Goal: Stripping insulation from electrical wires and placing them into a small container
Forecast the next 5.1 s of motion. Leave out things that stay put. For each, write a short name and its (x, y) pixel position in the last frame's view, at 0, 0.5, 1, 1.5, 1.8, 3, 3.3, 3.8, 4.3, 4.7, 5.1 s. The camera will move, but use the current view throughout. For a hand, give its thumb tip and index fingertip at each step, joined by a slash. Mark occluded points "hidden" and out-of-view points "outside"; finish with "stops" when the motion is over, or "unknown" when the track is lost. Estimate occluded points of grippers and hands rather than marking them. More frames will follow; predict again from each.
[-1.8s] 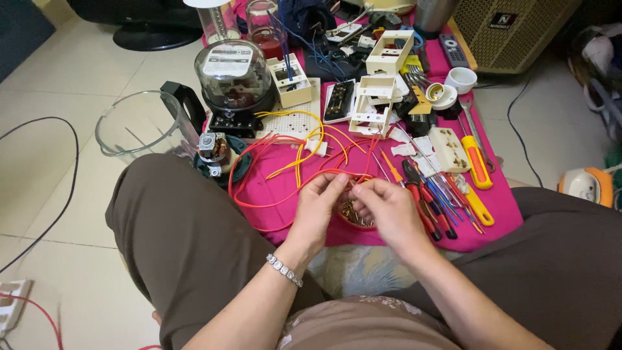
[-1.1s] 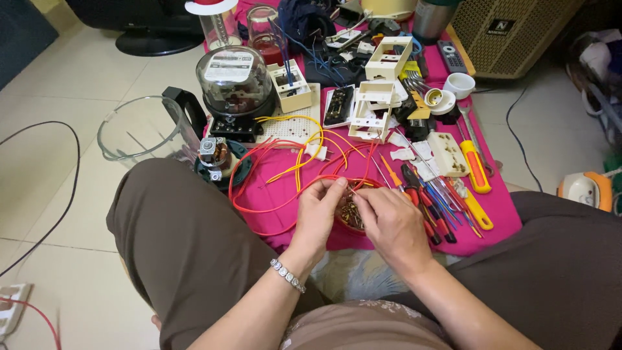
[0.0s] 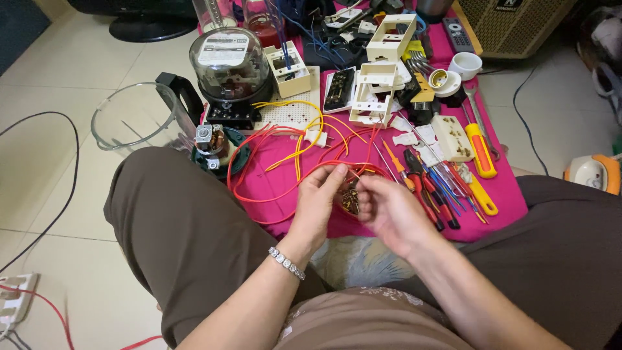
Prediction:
red electrical wires: (275, 183) (274, 183) (274, 182) (275, 180) (275, 180) (275, 181) (274, 179) (275, 180) (275, 182) (277, 183) (257, 177)
left hand: (344, 167)/(347, 171) (339, 165)/(344, 170) (341, 165)/(345, 169) (344, 167)/(350, 170) (347, 167)/(351, 169) (345, 166)/(349, 168) (351, 171)/(354, 174) (352, 167)/(355, 170) (337, 157)/(342, 162) (360, 171)/(365, 183) (368, 178)/(373, 168)
right hand: (364, 179)/(359, 184) (355, 185)/(357, 183) (364, 177)/(354, 189) (364, 174)/(358, 184) (366, 174)/(364, 184) (355, 180)/(354, 187) (365, 175)/(358, 185) (365, 173)/(355, 185) (386, 161)/(379, 159) (378, 164)/(375, 159) (391, 172)/(388, 169)

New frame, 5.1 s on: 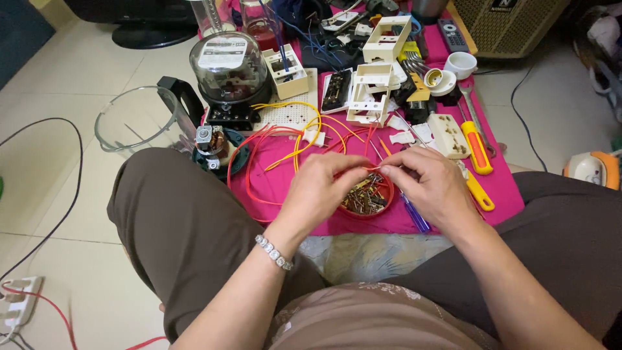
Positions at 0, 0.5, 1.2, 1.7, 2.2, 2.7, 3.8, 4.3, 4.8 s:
red electrical wires: (255, 177) (254, 178) (250, 175) (247, 174) (258, 174) (272, 178) (280, 174) (278, 175) (265, 173)
black socket module: (336, 89) (336, 89) (336, 89) (336, 89) (336, 89) (336, 89) (383, 92) (377, 88) (361, 165)
white open switch box frame: (370, 93) (370, 93) (370, 93) (370, 93) (370, 93) (421, 87) (369, 94) stops
left hand: (364, 176)/(369, 166) (346, 163)/(347, 160) (357, 176)/(358, 174) (341, 173)/(344, 161) (340, 153)/(338, 152) (322, 144)/(330, 148) (334, 141)/(340, 145) (325, 140)/(330, 135) (325, 149)/(325, 153)
right hand: (386, 171)/(384, 167) (380, 176)/(378, 181) (373, 174)/(369, 172) (399, 166)/(396, 165) (435, 147)/(435, 143) (399, 119)/(395, 107) (380, 119)/(403, 101) (386, 113)/(397, 106) (388, 157)/(377, 149)

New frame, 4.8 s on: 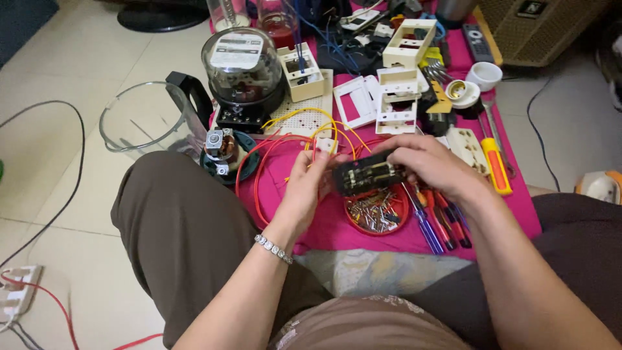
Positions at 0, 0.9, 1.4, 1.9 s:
red electrical wires: (262, 175) (244, 175) (251, 178) (281, 176)
black socket module: (369, 174) (320, 169) (313, 152) (293, 133)
left hand: (324, 150)/(325, 154) (294, 157)/(290, 157) (286, 145)/(279, 149) (263, 137)/(259, 130)
right hand: (391, 160)/(378, 151) (394, 182)/(414, 163) (398, 182)/(407, 166) (440, 193)/(446, 181)

